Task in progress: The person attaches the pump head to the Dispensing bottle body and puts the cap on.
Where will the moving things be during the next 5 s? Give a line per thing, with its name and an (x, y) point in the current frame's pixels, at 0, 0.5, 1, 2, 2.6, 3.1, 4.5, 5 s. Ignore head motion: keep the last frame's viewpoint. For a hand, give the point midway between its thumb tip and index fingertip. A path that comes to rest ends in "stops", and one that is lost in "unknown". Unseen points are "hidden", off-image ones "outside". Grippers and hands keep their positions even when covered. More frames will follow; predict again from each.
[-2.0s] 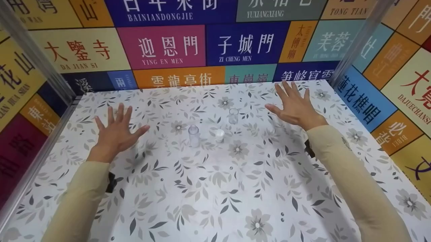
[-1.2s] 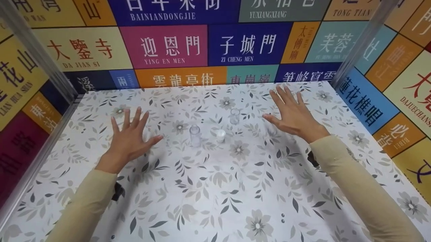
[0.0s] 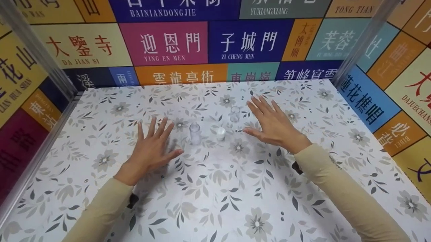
white pump head: (221, 133) (221, 133) (221, 133) (221, 133) (221, 132) (221, 131) (217, 127) (215, 121)
left hand: (182, 134) (192, 139) (197, 137) (200, 128) stops

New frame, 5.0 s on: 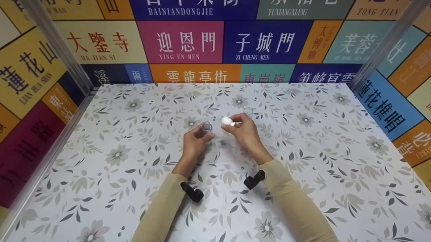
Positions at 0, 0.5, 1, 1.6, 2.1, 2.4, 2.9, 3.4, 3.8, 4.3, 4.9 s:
white pump head: (228, 122) (227, 114) (215, 112) (208, 114) (206, 117) stops
right hand: (231, 120) (228, 112) (217, 105) (211, 112) (210, 113) (210, 115) (209, 117) (209, 114) stops

